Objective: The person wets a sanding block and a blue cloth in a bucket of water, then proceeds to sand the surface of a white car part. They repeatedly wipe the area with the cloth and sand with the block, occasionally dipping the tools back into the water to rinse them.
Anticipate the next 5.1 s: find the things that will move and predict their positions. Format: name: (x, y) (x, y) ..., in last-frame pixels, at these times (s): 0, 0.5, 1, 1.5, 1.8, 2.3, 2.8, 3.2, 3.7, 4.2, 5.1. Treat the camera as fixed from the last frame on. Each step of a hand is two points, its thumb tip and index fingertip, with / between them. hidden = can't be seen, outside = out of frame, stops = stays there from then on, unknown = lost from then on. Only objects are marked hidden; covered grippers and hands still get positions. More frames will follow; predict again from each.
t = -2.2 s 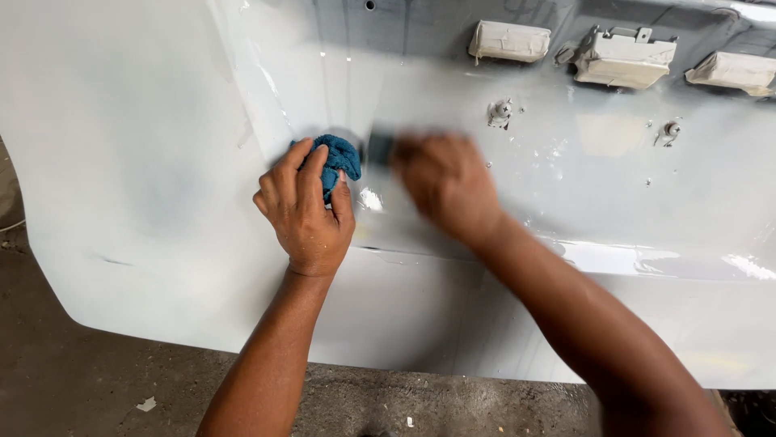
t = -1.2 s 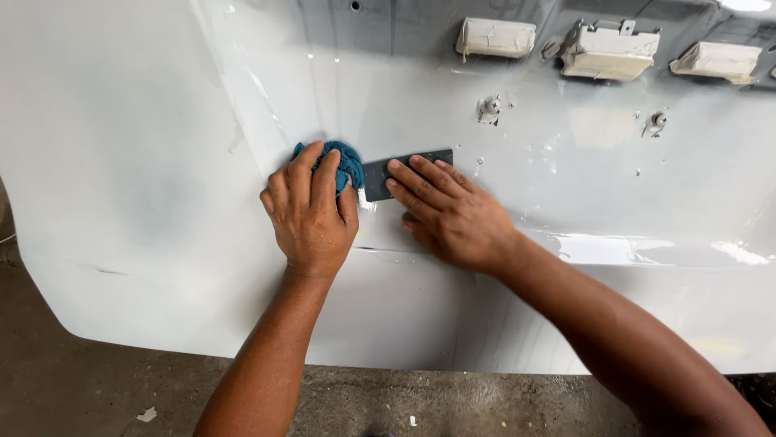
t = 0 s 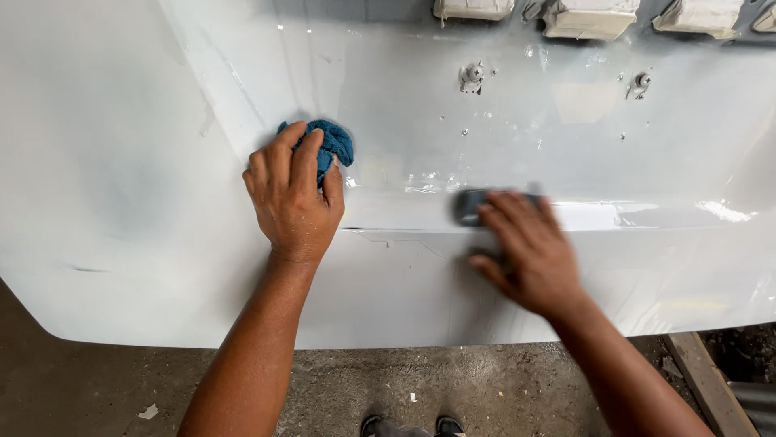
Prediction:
blue cloth: (326, 144) (334, 149) (552, 196) (358, 189) (354, 182) (363, 136) (360, 145) (338, 143) (333, 140) (514, 188) (382, 58)
dark grey sanding block: (495, 206) (438, 212) (620, 214) (490, 208) (539, 155) (566, 90) (469, 131) (407, 100) (408, 168) (552, 221) (575, 209)
left hand: (329, 160)/(318, 134) (339, 164)/(332, 136) (567, 228)/(566, 200) (361, 199)/(360, 175) (359, 195)/(359, 170) (366, 156)/(363, 128) (359, 163)/(354, 133) (342, 163)/(331, 132) (338, 154)/(323, 125) (511, 204)/(511, 183) (396, 74)/(396, 48)
right hand: (461, 266)/(474, 209) (414, 275)/(421, 216) (581, 240)/(592, 204) (443, 271)/(464, 206) (504, 225)/(521, 155) (501, 164)/(525, 90) (427, 207)/(441, 127) (374, 193)/(384, 102) (397, 251)/(385, 169) (558, 237)/(551, 213) (580, 219)/(583, 199)

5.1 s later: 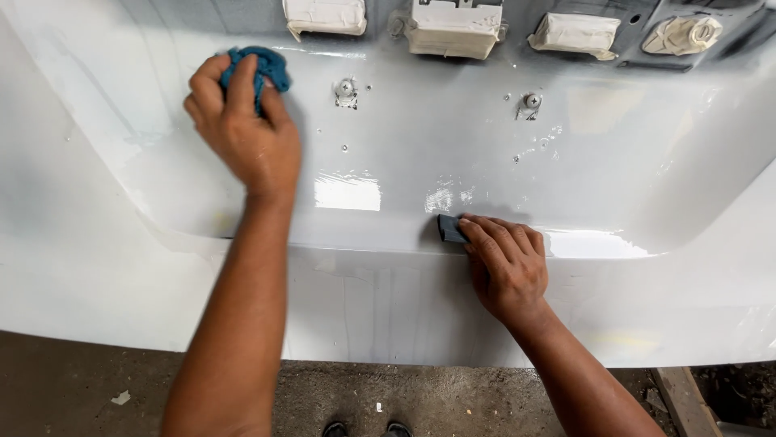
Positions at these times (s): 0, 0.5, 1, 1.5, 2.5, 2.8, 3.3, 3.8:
blue cloth: (257, 73) (251, 155) (289, 223) (577, 226) (538, 331) outside outside outside
dark grey sanding block: (461, 229) (467, 224) (541, 230) (635, 219) (583, 355) outside outside outside
left hand: (276, 89)/(269, 64) (270, 178)/(252, 142) (306, 237)/(306, 212) (594, 259)/(606, 243) (540, 319)/(545, 303) outside outside outside
right hand: (468, 239)/(465, 219) (476, 234)/(474, 214) (554, 237)/(552, 222) (651, 233)/(648, 217) (590, 355)/(587, 338) outside outside outside

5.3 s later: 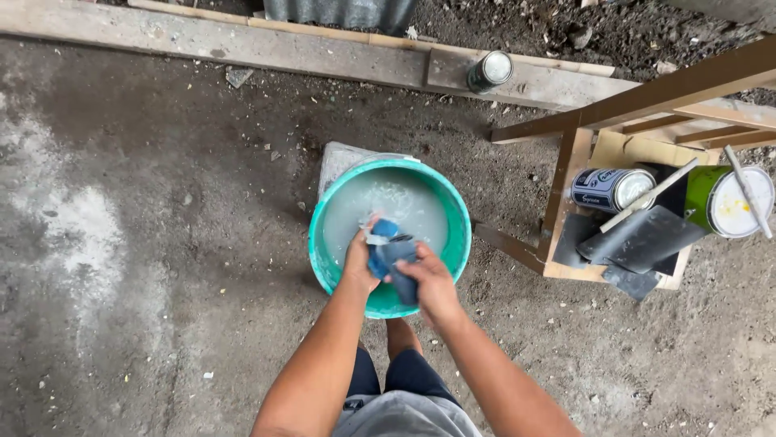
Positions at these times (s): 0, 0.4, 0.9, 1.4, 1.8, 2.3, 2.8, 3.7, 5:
blue cloth: (382, 240) (387, 229) (371, 238) (376, 241) (377, 243) (367, 251) (380, 242) (387, 238) (389, 209)
dark grey sanding block: (401, 267) (410, 254) (411, 260) (406, 259) (410, 257) (399, 258) (401, 247) (409, 247) (425, 223)
left hand: (368, 221)/(386, 227) (386, 210)/(386, 227) (379, 234)/(370, 234) (373, 223)/(376, 232) (378, 231)/(364, 231) (381, 241)/(376, 243) (400, 242)/(396, 236) (410, 240)/(405, 234) (403, 213)/(373, 201)
right hand: (397, 263)/(392, 245) (406, 251)/(405, 238) (406, 244)/(413, 228) (400, 252)/(399, 241) (402, 237)/(409, 234) (410, 239)/(396, 239) (415, 231)/(402, 229) (414, 232)/(414, 229) (421, 193)/(423, 178)

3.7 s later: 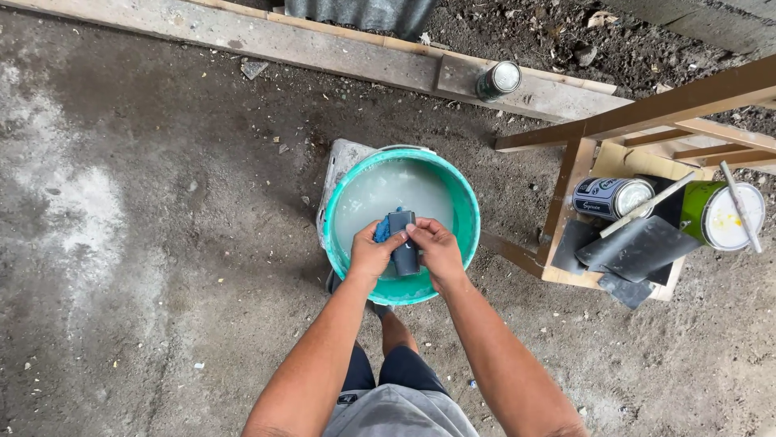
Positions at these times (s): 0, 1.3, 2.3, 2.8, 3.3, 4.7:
blue cloth: (382, 231) (394, 195) hidden hidden hidden hidden
dark grey sanding block: (404, 242) (424, 216) hidden hidden hidden hidden
left hand: (405, 234)/(400, 229) (410, 198)/(379, 186) unknown
right hand: (410, 227)/(410, 223) (424, 184)/(426, 171) unknown

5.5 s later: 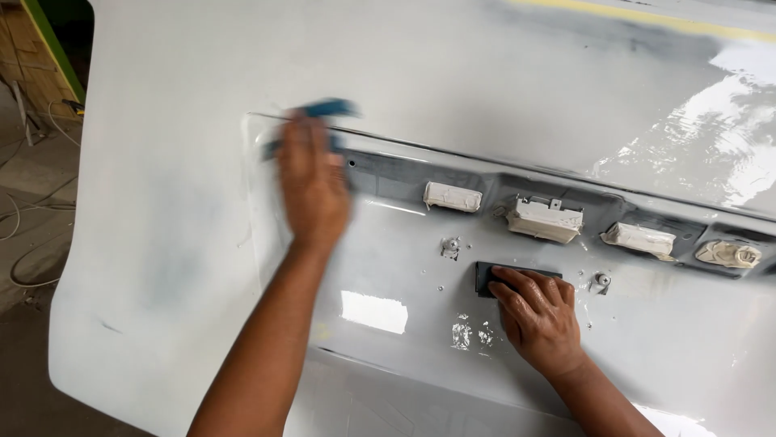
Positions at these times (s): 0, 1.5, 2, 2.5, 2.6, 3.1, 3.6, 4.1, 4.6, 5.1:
blue cloth: (315, 121) (361, 218) (294, 219) (278, 201) (309, 259) (246, 211) (226, 205) (214, 202) (201, 175) (205, 176)
dark grey sanding block: (514, 282) (415, 226) (354, 207) (346, 207) (345, 203) (333, 330) (317, 313) (278, 253) (257, 188) (273, 176)
left hand: (335, 151)/(314, 114) (360, 257)/(359, 226) (302, 259)/(311, 231) (287, 233)/(300, 213) (304, 298)/(319, 282) (252, 239)/(255, 216) (232, 229)/(227, 205) (223, 227)/(217, 203) (206, 194)/(202, 171) (212, 198)/(204, 174)
right hand: (501, 300)/(492, 281) (417, 241)/(406, 228) (362, 221)/(350, 205) (354, 219)/(345, 203) (351, 222)/(343, 205) (312, 377)/(318, 327) (282, 386)/(306, 308) (251, 320)/(270, 244) (216, 245)/(253, 180) (229, 235)/(269, 170)

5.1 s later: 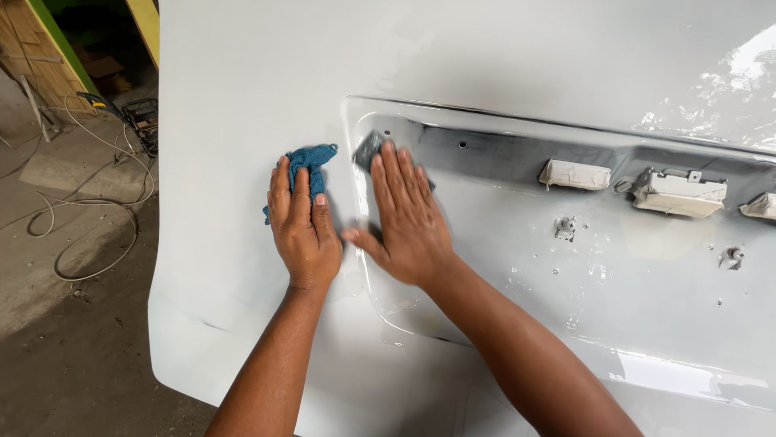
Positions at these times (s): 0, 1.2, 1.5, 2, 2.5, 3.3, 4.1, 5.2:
blue cloth: (307, 170) (369, 150) (365, 151) (363, 149) (361, 147) (356, 149) (323, 145) (316, 145)
dark grey sanding block: (390, 164) (442, 193) (529, 214) (503, 162) (470, 130) (550, 133) (396, 119) (358, 123)
left hand: (318, 194)/(303, 167) (396, 184)/(373, 148) (394, 181)/(372, 146) (393, 178)/(370, 142) (390, 179)/(365, 144) (384, 181)/(358, 145) (337, 171)/(314, 140) (332, 171)/(310, 140)
right hand: (348, 235)/(383, 157) (409, 271)/(431, 188) (486, 291)/(511, 211) (463, 242)/(482, 163) (488, 149)/(462, 125) (559, 155)/(528, 132) (413, 139)/(386, 108) (374, 148)/(356, 117)

